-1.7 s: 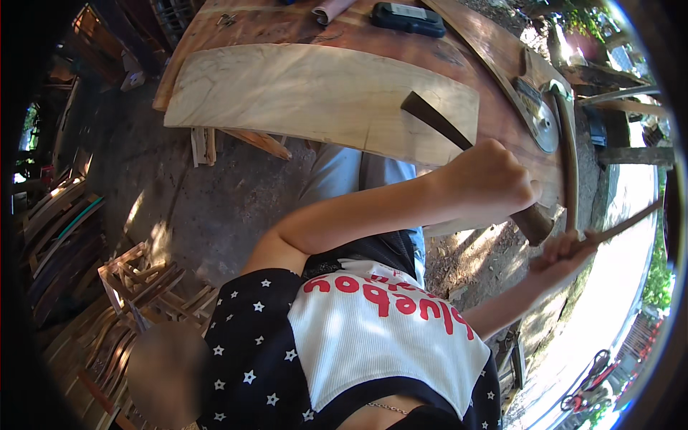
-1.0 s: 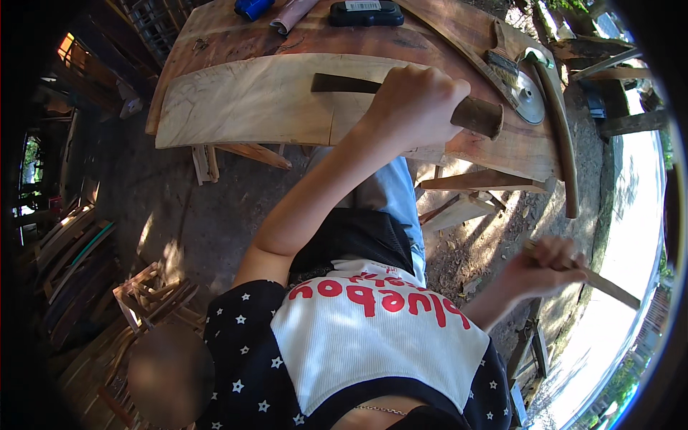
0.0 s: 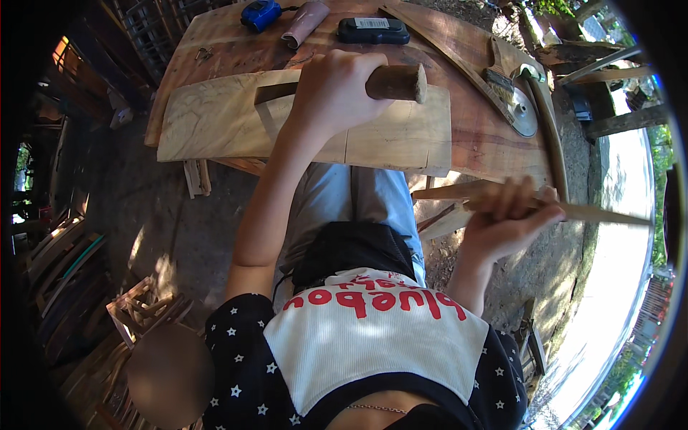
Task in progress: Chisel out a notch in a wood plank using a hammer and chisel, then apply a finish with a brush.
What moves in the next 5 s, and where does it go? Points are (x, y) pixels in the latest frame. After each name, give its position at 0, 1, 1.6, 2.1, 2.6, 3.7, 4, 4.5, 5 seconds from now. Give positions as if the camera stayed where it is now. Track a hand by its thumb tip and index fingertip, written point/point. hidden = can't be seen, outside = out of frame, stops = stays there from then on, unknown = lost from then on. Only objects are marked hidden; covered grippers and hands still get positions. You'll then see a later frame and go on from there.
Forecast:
wooden-handled chisel: (339, 85) (262, 78) (225, 77) (212, 74) (214, 59) (369, 97) (318, 84) (270, 81) (222, 86)
flat wooden striking stick: (570, 212) (332, 57) (294, 70) (452, 16) (566, 119) (478, 110) (466, 122) (462, 79) (454, 29)
left hand: (383, 93)/(380, 69) (302, 77)/(294, 55) (266, 69)/(252, 51) (252, 64)/(236, 53) (263, 45)/(248, 22) (413, 121)/(416, 94) (367, 92)/(365, 68) (320, 75)/(315, 52) (261, 77)/(251, 52)
right hand: (533, 182)/(508, 178) (411, 115)/(392, 135) (308, 135)/(313, 158) (395, 83)/(375, 114) (531, 140)/(510, 139) (470, 203)/(464, 188) (445, 163)/(428, 167) (402, 121)/(389, 139) (455, 43)/(435, 87)

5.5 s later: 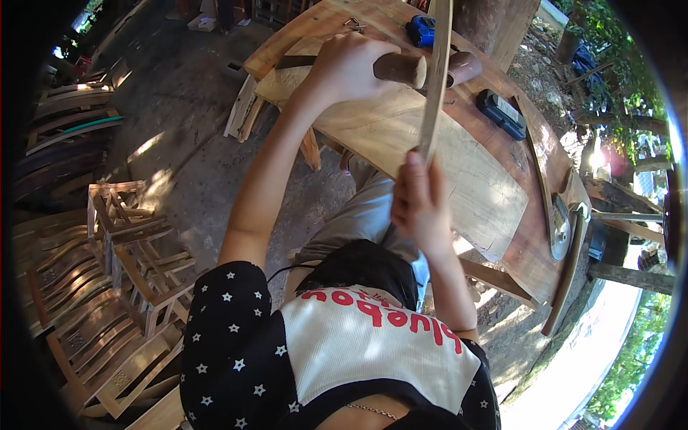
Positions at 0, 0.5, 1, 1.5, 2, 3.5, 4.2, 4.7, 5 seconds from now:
wooden-handled chisel: (349, 63) (393, 79) (510, 259) (500, 222) (456, 165) (359, 79) (350, 64) (498, 265) (489, 227)
flat wooden striking stick: (435, 91) (580, 181) outside (554, 396) (565, 339) (583, 219) (562, 198) (545, 394) (539, 312)
left hand: (396, 82)/(404, 54) (443, 109)/(450, 78) (507, 302)/(515, 295) (501, 259)/(514, 247) (478, 206)/(496, 183) (406, 101)/(404, 68) (407, 92)/(407, 58) (500, 300)/(503, 296) (502, 267)/(509, 257)
right hand: (470, 149)/(450, 177) (554, 190)/(537, 200) outside/(536, 415) (499, 332)/(494, 325) (550, 330)/(546, 317) (526, 199)/(503, 200) (521, 234)/(498, 235) (535, 397)/(537, 374) (502, 344)/(488, 336)

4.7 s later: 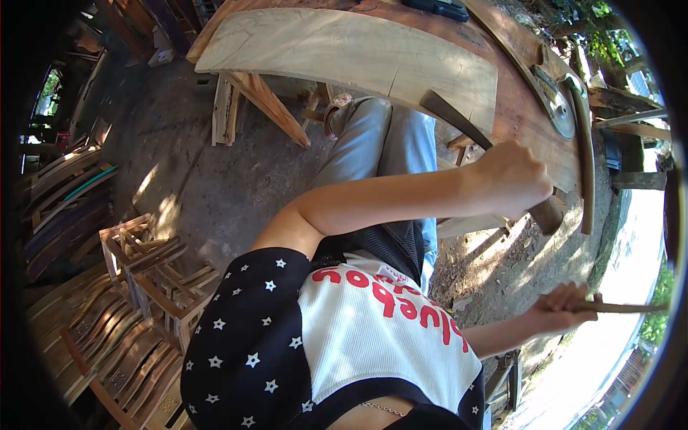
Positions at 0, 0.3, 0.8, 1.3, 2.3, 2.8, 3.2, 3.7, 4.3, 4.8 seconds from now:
wooden-handled chisel: (498, 154) (468, 112) (423, 74) (351, 52) (286, 29) (255, 33) (250, 24) (392, 24) (441, 23) (428, 22)
flat wooden striking stick: (607, 307) (568, 200) (598, 264) (562, 144) (547, 78) (342, 27) (387, 18) (554, 127) (541, 112) (507, 83)
left hand: (516, 196)/(518, 189) (503, 155)/(506, 140) (464, 107)/(468, 74) (405, 63)/(404, 35) (319, 24)/outside (294, 21)/(283, 5) (276, 19)/(267, 4) (430, 42)/(429, 17) (448, 37)/(460, 22) (416, 48)/(416, 41)
right hand: (596, 315)/(591, 284) (538, 252)/(519, 248) (573, 236)/(546, 227) (522, 159)/(490, 163) (439, 53)/(411, 77) (342, 59)/(337, 98) (384, 68)/(377, 93) (556, 189)/(547, 192) (551, 184)/(555, 168) (539, 137)/(545, 115)

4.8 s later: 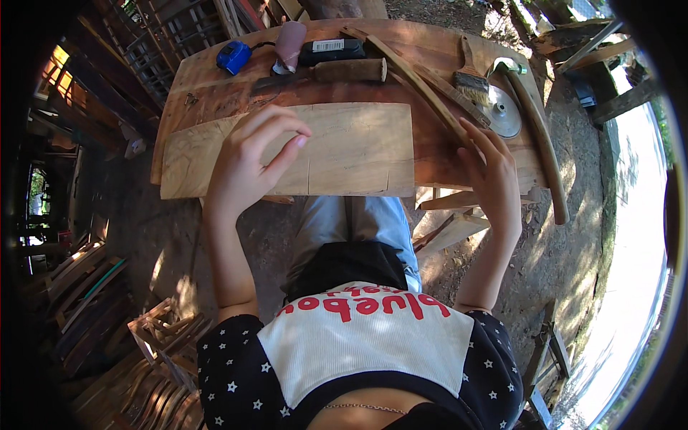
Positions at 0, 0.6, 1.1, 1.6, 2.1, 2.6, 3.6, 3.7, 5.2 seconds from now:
flat wooden striking stick: (428, 97) (408, 89) stops
wooden-handled paintbrush: (470, 73) (470, 71) (335, 99) (158, 190) (203, 162) (262, 137) (177, 141) (159, 150) (142, 153)
left hand: (302, 137)/(300, 130) (494, 94)/(463, 71) (357, 110)/(340, 86) (181, 177)/(164, 184) (224, 160)/(205, 161) (269, 148)/(246, 142) (202, 136)/(187, 137) (175, 142)/(163, 145) (158, 143)/(149, 147)
right hand: (471, 146)/(471, 120) (518, 145)/(516, 141) (522, 150)/(520, 146) (509, 148)/(510, 146) (413, 146)/(410, 143) (409, 140)/(406, 140) stops

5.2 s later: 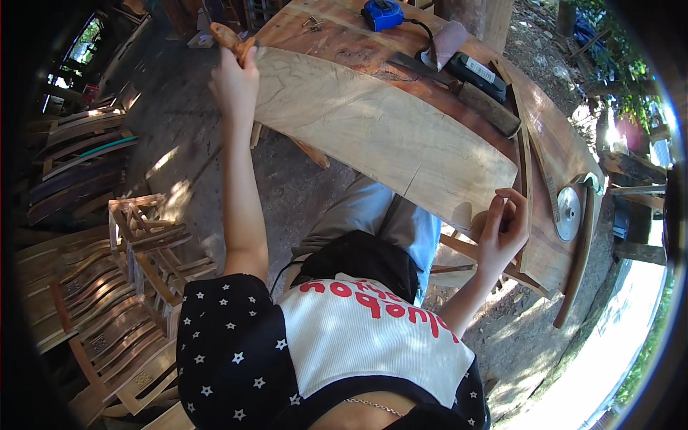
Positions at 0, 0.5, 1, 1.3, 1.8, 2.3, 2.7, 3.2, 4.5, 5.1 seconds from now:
wooden-handled paintbrush: (237, 45) (297, 65) (379, 90) (223, 66) (285, 60) (400, 132) (236, 86) (213, 84) (244, 89) (237, 88)
left hand: (261, 45)/(247, 43) (322, 69)/(309, 61) (393, 108)/(381, 92) (245, 65)/(227, 61) (310, 70)/(305, 60) (407, 144)/(411, 127) (263, 81)/(258, 74) (242, 76)/(230, 69) (264, 92)/(258, 80) (255, 89)/(248, 82)

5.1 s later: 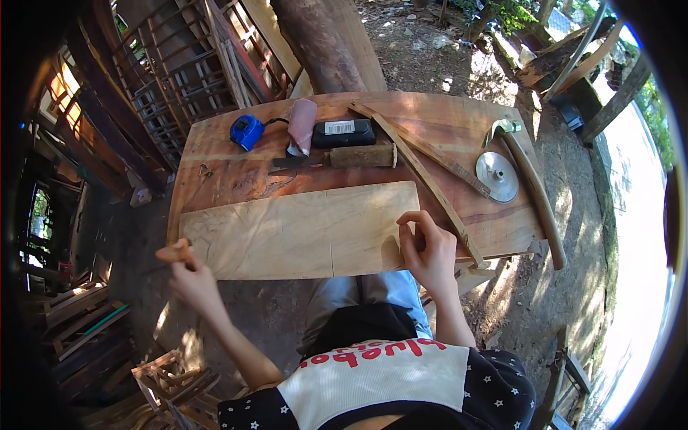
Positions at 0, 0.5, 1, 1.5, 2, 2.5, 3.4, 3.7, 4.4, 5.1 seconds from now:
wooden-handled paintbrush: (178, 254) (158, 267) (204, 261) (259, 272) (249, 251) (197, 243) (248, 223) (178, 230) (209, 218) (231, 216)
left hand: (191, 248)/(184, 244) (171, 256)/(163, 251) (224, 252)/(217, 243) (287, 266)/(281, 256) (270, 245)/(261, 234) (207, 237)/(199, 240) (269, 219)/(267, 210) (191, 231)/(180, 230) (217, 215)/(208, 212) (245, 218)/(233, 211)

